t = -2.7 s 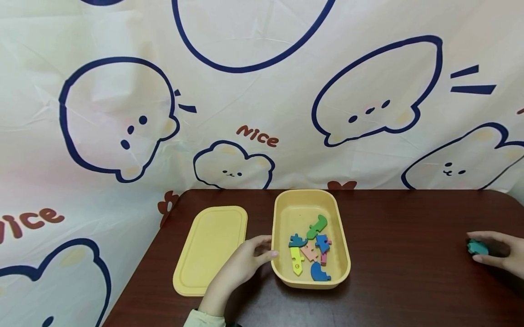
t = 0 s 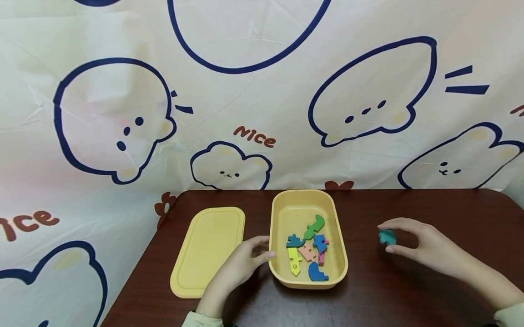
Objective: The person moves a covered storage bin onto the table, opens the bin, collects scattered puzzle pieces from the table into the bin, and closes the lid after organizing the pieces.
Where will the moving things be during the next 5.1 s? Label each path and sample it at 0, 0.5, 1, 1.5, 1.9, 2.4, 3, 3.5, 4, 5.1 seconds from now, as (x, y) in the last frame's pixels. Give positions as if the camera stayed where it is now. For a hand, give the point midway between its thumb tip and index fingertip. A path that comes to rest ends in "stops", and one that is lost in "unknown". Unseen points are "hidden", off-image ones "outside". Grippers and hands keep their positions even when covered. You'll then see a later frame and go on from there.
teal puzzle piece: (387, 237) (367, 231) (347, 227) (328, 222) (318, 216) (311, 212) (305, 214) (302, 217) (300, 223) (298, 221)
right hand: (375, 238) (356, 232) (336, 228) (318, 225) (310, 219) (302, 213) (295, 215) (291, 217) (291, 217) (307, 212)

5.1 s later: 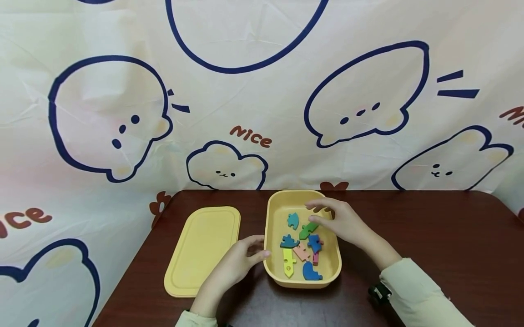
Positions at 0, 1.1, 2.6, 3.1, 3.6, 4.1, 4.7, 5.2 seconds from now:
left hand: (264, 246) (264, 244) (247, 232) (226, 221) (208, 210) (203, 203) (194, 204) (192, 209)
right hand: (302, 212) (340, 221) (365, 216) (363, 217) (359, 219) (354, 221) (353, 221) (350, 224)

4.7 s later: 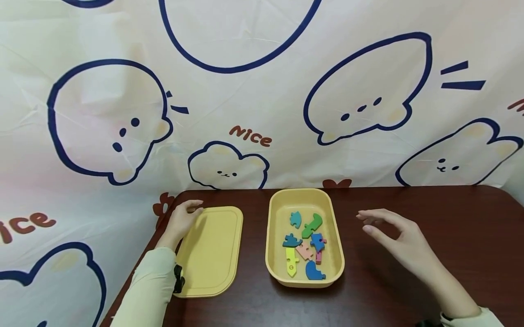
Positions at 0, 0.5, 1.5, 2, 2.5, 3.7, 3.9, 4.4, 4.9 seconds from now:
yellow plastic bin lid: (207, 249) (207, 249) (211, 258) (212, 261) (214, 260) (216, 252) (217, 253) (216, 251) (215, 249)
left hand: (196, 205) (195, 209) (198, 215) (201, 220) (201, 218) (193, 211) (190, 210) (190, 203) (189, 196)

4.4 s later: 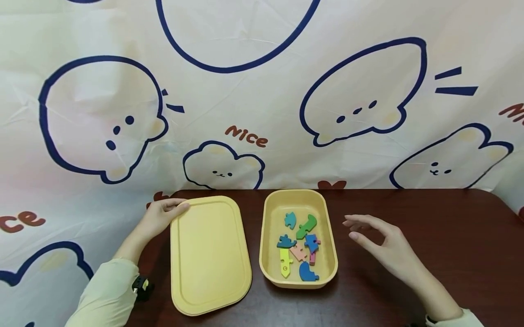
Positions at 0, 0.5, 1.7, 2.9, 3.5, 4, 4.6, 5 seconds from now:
yellow plastic bin lid: (210, 252) (209, 249) (242, 241) (281, 239) (294, 236) (297, 234) stops
left hand: (184, 203) (184, 196) (215, 188) (252, 188) (262, 188) (270, 190) stops

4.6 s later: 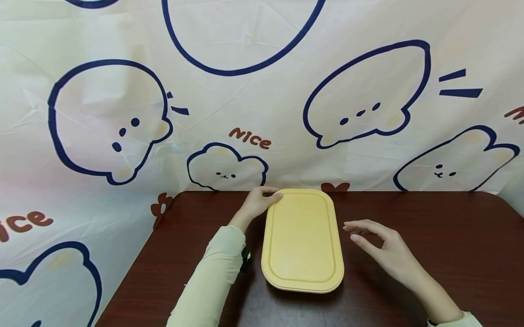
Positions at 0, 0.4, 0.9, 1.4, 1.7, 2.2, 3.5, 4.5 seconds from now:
left hand: (278, 193) (277, 193) (275, 192) (264, 192) (257, 196) (253, 210) (261, 254) (261, 253)
right hand: (342, 231) (342, 230) (342, 230) (342, 226) (341, 227) (342, 229) (334, 255) (328, 253)

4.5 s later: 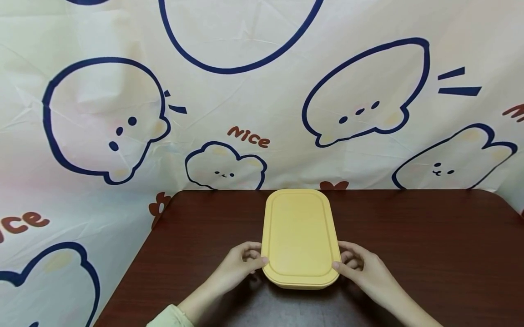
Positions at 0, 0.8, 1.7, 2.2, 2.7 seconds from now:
left hand: (260, 252) (260, 236) (261, 219) (262, 208) unknown
right hand: (328, 252) (330, 238) (326, 219) (324, 209) unknown

